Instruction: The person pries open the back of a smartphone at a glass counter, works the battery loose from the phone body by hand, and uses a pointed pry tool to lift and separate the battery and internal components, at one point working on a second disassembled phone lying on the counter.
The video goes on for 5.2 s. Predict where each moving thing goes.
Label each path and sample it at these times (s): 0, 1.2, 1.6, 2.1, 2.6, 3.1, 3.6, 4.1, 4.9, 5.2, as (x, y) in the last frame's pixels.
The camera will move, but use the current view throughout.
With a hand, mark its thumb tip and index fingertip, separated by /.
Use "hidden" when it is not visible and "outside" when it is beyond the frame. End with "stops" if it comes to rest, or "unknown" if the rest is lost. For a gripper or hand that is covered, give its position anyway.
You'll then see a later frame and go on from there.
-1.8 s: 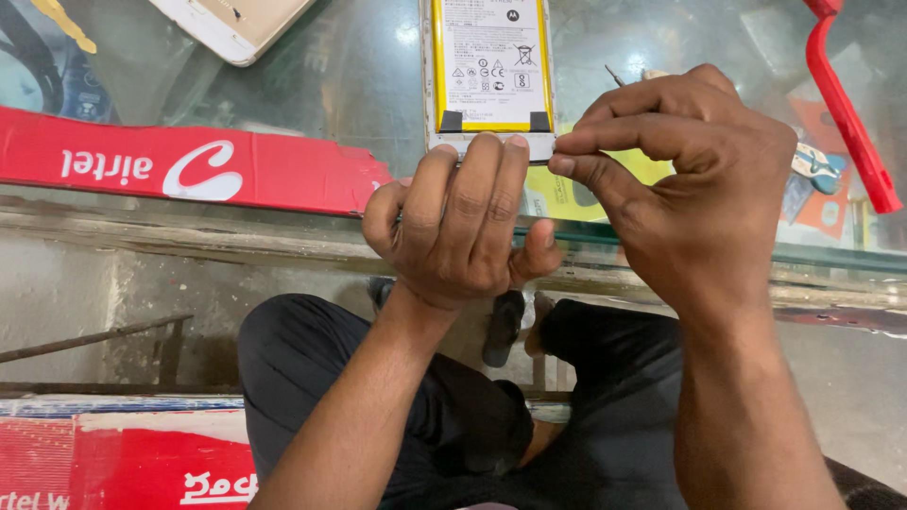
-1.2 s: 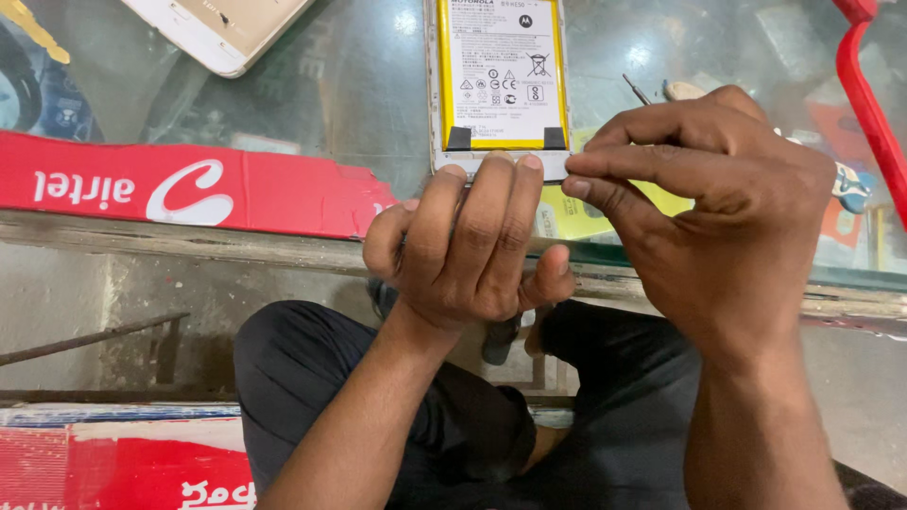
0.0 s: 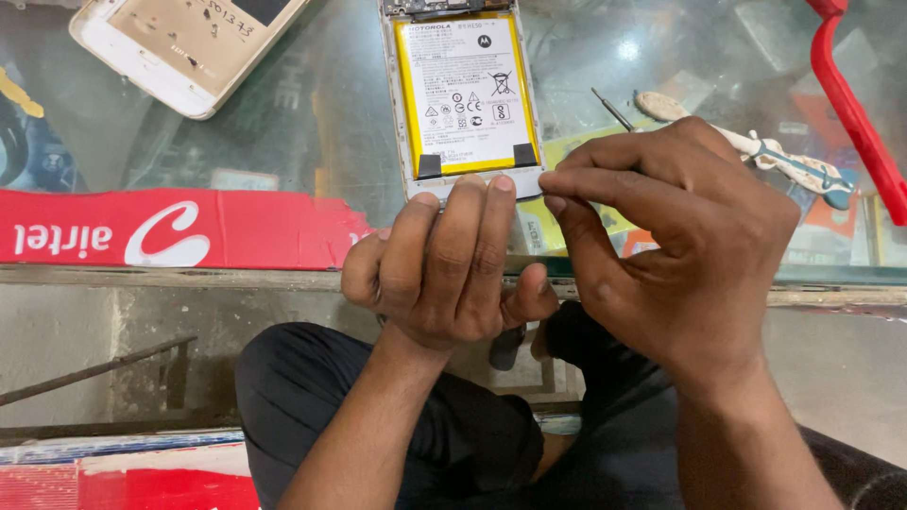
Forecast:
white precision screwdriver: (622, 119) (622, 119) (622, 119) (622, 119) (761, 161) (607, 35) (578, 93) (569, 103) (596, 85) (591, 87)
left hand: (531, 270)/(495, 176) (531, 272)/(494, 176) (532, 272)/(494, 175) (535, 268)/(513, 180) (519, 257)/(512, 170) (521, 245)/(511, 166) (513, 252)/(507, 164) stops
right hand: (565, 191)/(561, 177) (565, 193)/(560, 175) (568, 191)/(553, 181) (706, 197)/(732, 172) (840, 182)/(813, 167) outside (653, 35)/(637, 9) (630, 55)/(635, 9) (610, 88)/(651, 1) (615, 93)/outside

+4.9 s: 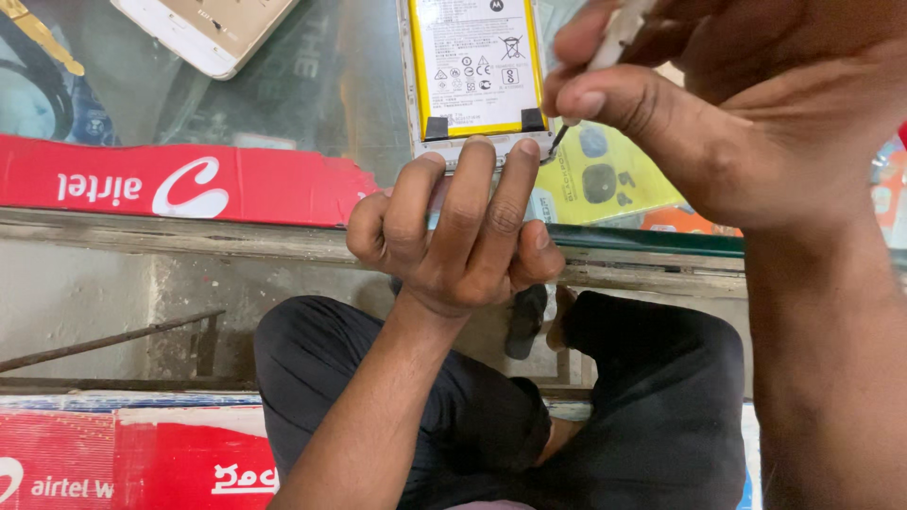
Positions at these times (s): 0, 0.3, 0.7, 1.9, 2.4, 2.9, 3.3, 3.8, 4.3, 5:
opened smartphone with yellow-edged battery: (475, 51) (472, 49) (471, 47) (471, 46) (472, 45) (482, 46) (481, 44) (481, 45) (479, 44) (518, 38)
white precision screwdriver: (609, 51) (603, 53) (609, 49) (626, 59) (637, 48) (626, 51) (625, 52) (627, 60) (622, 59) (773, 5)
left hand: (526, 226)/(522, 135) (524, 223)/(520, 135) (524, 222)/(517, 137) (528, 217)/(521, 131) (530, 215)/(517, 131) (528, 214)/(519, 133) (527, 217)/(519, 133) (527, 218)/(522, 132) (534, 215)/(520, 131) (503, 234)/(467, 175)
right hand: (626, 56)/outside (630, 61)/outside (621, 54)/outside (610, 62)/outside (609, 70)/outside (584, 107)/outside (595, 94)/outside (582, 105)/outside (580, 115)/outside (680, 28)/outside

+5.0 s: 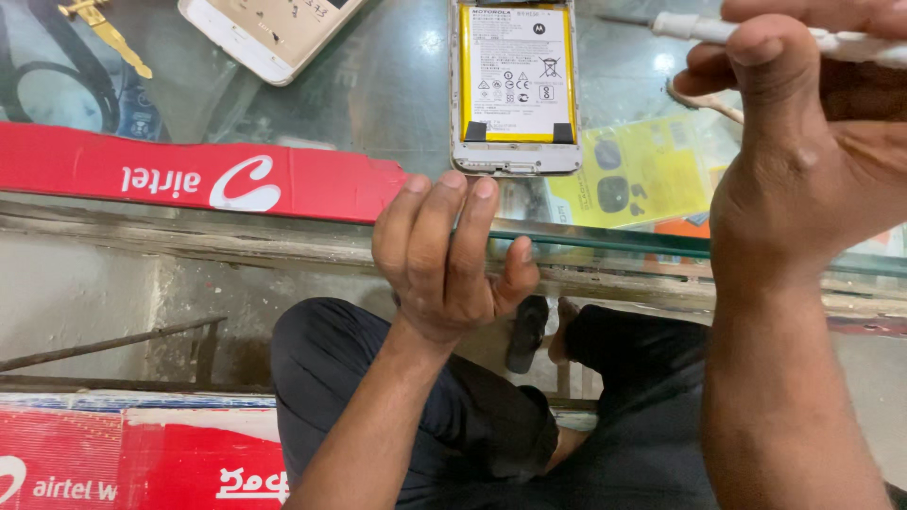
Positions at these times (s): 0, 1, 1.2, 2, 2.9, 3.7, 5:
white precision screwdriver: (779, 35) (824, 12) (831, 22) (592, 124) (602, 100) (438, 20) (412, 31)
left hand: (520, 242)/(489, 184) (492, 205)/(509, 171) (501, 197)/(508, 169) (523, 233)/(522, 184) (589, 257)/(586, 229) (646, 259)/(626, 238) (644, 257)/(614, 231)
right hand: (693, 54)/outside (689, 48)/outside (694, 43)/outside (610, 137)/(605, 115) (644, 108)/(647, 99) (477, 33)/(464, 14) (424, 39)/(420, 15)

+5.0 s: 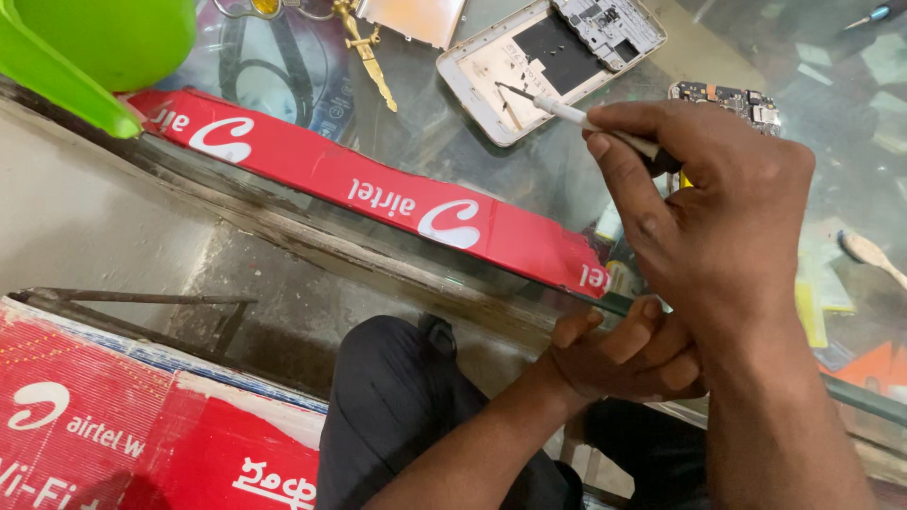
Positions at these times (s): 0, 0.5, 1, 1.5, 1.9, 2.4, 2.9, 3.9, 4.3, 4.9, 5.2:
white precision screwdriver: (595, 125) (590, 122) (588, 124) (591, 125) (589, 124) (591, 123) (596, 124) (597, 124) (646, 127) (830, 309) (803, 345)
left hand: (718, 369)/(699, 337) (717, 373)/(701, 341) (716, 375)/(702, 342) (710, 368)/(698, 344) (712, 374)/(701, 344) (709, 372)/(700, 346) (712, 377)/(703, 345) (707, 371)/(700, 346) (699, 364)/(705, 333) (665, 329)/(680, 330) (653, 328)/(672, 331)
right hand: (604, 134)/(608, 115) (608, 139)/(609, 121) (606, 141)/(606, 124) (611, 139)/(610, 123) (607, 139)/(606, 124) (607, 141)/(608, 123) (614, 141)/(614, 123) (616, 140)/(614, 124) (677, 156)/(674, 140) (869, 343)/(873, 335) (860, 371)/(860, 361)

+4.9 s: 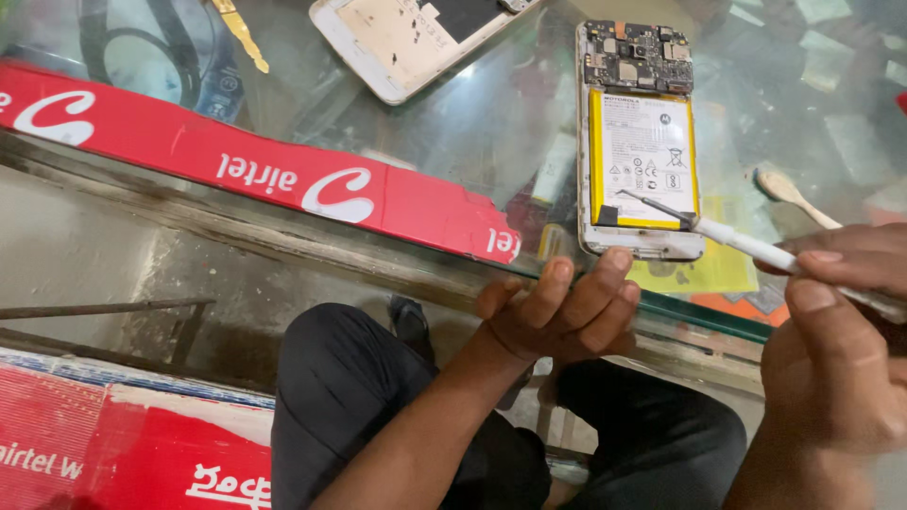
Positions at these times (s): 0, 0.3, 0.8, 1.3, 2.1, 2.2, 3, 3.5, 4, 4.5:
white precision screwdriver: (765, 252) (743, 291) (734, 291) stops
left hand: (613, 288)/(624, 288) (601, 289)/(616, 290) (606, 305)/(619, 289) (608, 299)/(625, 289) (607, 310)/(626, 291) (606, 310)/(624, 291) (609, 291)/(628, 291) (607, 290)/(627, 290) (613, 310)/(632, 290) (605, 320)/(591, 316)
right hand: (802, 282)/(805, 274) (796, 311)/(795, 301) (782, 323)/(780, 307) (783, 336)/(781, 324) (766, 334)/(764, 338) (765, 333)/(767, 345) (786, 339)/(782, 324) (778, 334)/(777, 320) (775, 333)/(775, 316) (769, 325)/(772, 309)

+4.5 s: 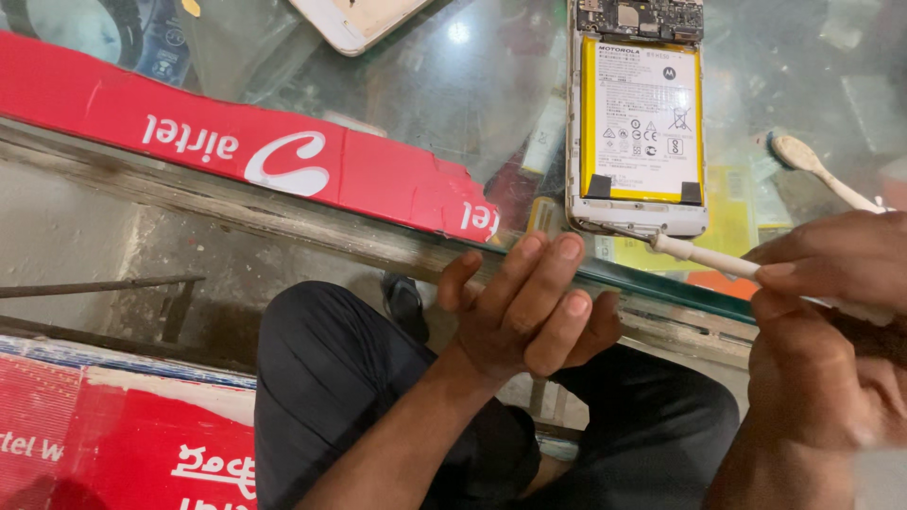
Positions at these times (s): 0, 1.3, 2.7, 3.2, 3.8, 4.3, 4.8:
opened smartphone with yellow-edged battery: (638, 96) (632, 98) (635, 98) (635, 98) (638, 77) (646, 85) (650, 89)
white precision screwdriver: (737, 266) (750, 265) (752, 263) (863, 194) (816, 158) (779, 218) (774, 213)
left hand: (598, 298)/(582, 295) (594, 297)/(583, 283) (581, 303)/(538, 304) (539, 223)/(606, 172) (554, 178)/(608, 168) (570, 174)/(614, 165) (577, 173)/(617, 166)
right hand: (771, 303)/(775, 286) (792, 305)/(791, 276) (833, 297)/(818, 261) (881, 259)/(850, 227) (883, 215)/(837, 185) (818, 203)/(797, 181) (818, 194)/(799, 181)

